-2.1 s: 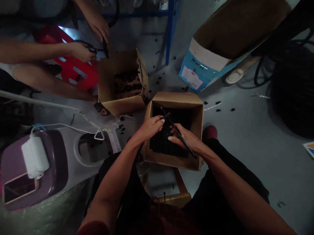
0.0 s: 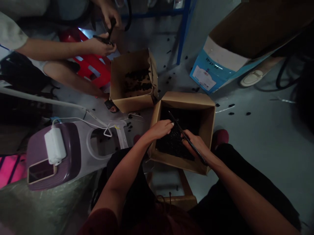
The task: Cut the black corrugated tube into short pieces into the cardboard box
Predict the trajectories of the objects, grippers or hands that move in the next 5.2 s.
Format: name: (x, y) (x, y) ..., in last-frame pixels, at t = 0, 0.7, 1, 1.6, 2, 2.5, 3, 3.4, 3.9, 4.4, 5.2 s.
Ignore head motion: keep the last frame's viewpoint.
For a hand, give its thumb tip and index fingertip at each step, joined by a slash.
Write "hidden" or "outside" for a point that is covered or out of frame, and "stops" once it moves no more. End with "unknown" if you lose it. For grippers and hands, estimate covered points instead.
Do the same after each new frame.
large black scissors: (185, 136) (191, 130) (195, 128) (210, 118) (209, 120) (200, 125) (200, 126) (194, 133) stops
black corrugated tube: (174, 122) (181, 130) (184, 131) (174, 148) (163, 137) (162, 135) (176, 113) (175, 110) (180, 116) (180, 114) (180, 118)
left hand: (172, 124)/(169, 132) (181, 130)/(179, 136) (185, 133)/(188, 131) (192, 135)/(193, 138) (181, 120)/(182, 122) (181, 117)/(182, 119) (178, 114)/(178, 116) (176, 112)/(176, 113) (181, 117)/(181, 120) (181, 115)/(181, 119) (181, 119)/(180, 125)
right hand: (185, 141)/(182, 138) (185, 134)/(185, 133) (185, 130)/(186, 129) (196, 124)/(200, 119) (197, 122)/(198, 119) (190, 126)/(190, 125) (189, 129)/(190, 126) (184, 136)/(185, 131) stops

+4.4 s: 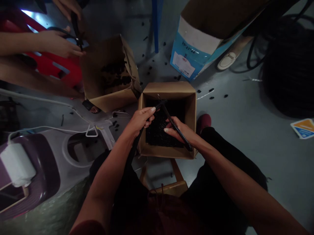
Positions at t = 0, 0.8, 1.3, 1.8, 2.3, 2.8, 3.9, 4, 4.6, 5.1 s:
large black scissors: (173, 123) (173, 125) (170, 127) (172, 128) (171, 126) (171, 128) (178, 117) (179, 115) (187, 109) (185, 108)
black corrugated tube: (157, 107) (158, 111) (156, 113) (157, 115) (157, 115) (157, 117) (143, 130) (145, 130) (155, 141) (166, 117)
left hand: (158, 108)/(160, 112) (158, 111)/(158, 118) (154, 114)/(154, 121) (157, 116)/(154, 124) (157, 115)/(154, 124) (156, 118)/(154, 126) (156, 117)/(161, 113) (159, 118)/(164, 115) (171, 126)/(173, 124) (167, 119)/(167, 122)
right hand: (164, 130)/(166, 122) (165, 129)/(166, 123) (166, 131)/(165, 129) (165, 130)/(166, 127) (165, 129)/(166, 130) (168, 133)/(166, 131) (171, 120)/(171, 122) (171, 117)/(171, 118) (176, 113)/(178, 109) (175, 112)/(176, 109)

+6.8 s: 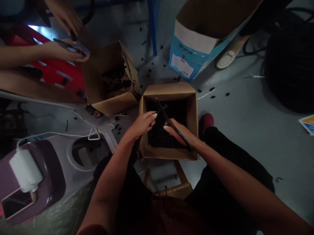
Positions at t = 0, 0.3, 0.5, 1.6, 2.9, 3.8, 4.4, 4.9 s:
large black scissors: (172, 125) (172, 124) (172, 125) (171, 126) (172, 119) (177, 115) (187, 107) (187, 108)
black corrugated tube: (158, 112) (158, 111) (158, 112) (156, 115) (150, 120) (152, 150) (159, 144) (159, 145)
left hand: (158, 115)/(161, 115) (157, 113)/(159, 118) (157, 114)/(159, 118) (155, 117)/(155, 124) (151, 122)/(152, 121) (170, 130)/(166, 117) (173, 124)/(174, 125) (175, 128)/(176, 127)
right hand: (165, 127)/(165, 126) (166, 127)/(168, 128) (166, 128)/(167, 127) (165, 128)/(168, 130) (165, 123)/(168, 124) (168, 120)/(171, 115) (174, 113)/(179, 107) unknown

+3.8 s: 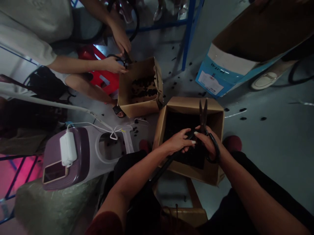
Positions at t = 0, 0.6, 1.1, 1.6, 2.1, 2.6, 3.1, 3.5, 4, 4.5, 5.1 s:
large black scissors: (205, 129) (218, 124) (218, 125) (217, 125) (214, 127) (212, 127) (198, 138) stops
black corrugated tube: (172, 158) (182, 155) (181, 156) (195, 136) (195, 131) (190, 125) (183, 117) (186, 120) stops
left hand: (196, 143)/(191, 130) (201, 138)/(201, 139) (202, 142)/(201, 141) (198, 140)/(199, 142) (192, 133)/(195, 134) (187, 127)/(190, 128) (181, 119)/(183, 118) (185, 122)/(188, 123) (188, 124)/(189, 129) (185, 124)/(188, 127) (185, 124)/(187, 126)
right hand: (194, 132)/(197, 129) (203, 127)/(208, 123) unknown

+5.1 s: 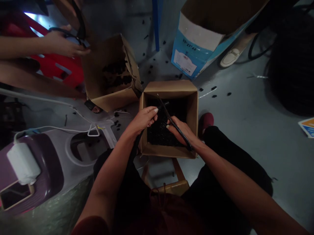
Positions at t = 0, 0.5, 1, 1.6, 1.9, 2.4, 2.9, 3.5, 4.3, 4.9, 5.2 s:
black corrugated tube: (159, 108) (160, 110) (160, 111) (147, 131) (158, 111) (158, 113) (158, 114) (159, 115) (159, 116) (154, 116) (158, 113)
left hand: (158, 110)/(161, 112) (160, 112)/(161, 117) (158, 114)/(159, 119) (160, 109)/(164, 115) (160, 113)/(160, 119) (159, 117)/(153, 125) (158, 116)/(153, 125) (158, 118)/(153, 125) (157, 118)/(152, 126) (158, 118)/(154, 123) (160, 117)/(161, 113)

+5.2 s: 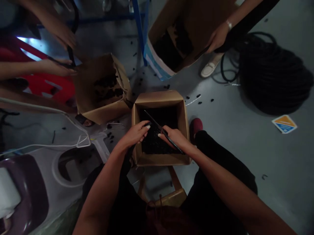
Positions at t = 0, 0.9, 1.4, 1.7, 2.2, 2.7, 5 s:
large black scissors: (163, 131) (163, 129) (146, 160) (139, 166) (141, 158) (149, 148) (172, 113)
black corrugated tube: (148, 124) (142, 138) (132, 137) (133, 139) (141, 140) (142, 146) (155, 129)
left hand: (150, 128)/(151, 124) (155, 121)/(156, 122) (132, 109)/(135, 110) (132, 111)/(134, 111) (144, 115)/(143, 110) (147, 120)/(150, 119) (157, 134)/(160, 129)
right hand: (159, 135)/(162, 134) (158, 132)/(160, 134) (142, 164)/(142, 156) (137, 176)/(137, 166) (139, 168)/(140, 159) (144, 155)/(144, 149) (159, 119)/(164, 113)

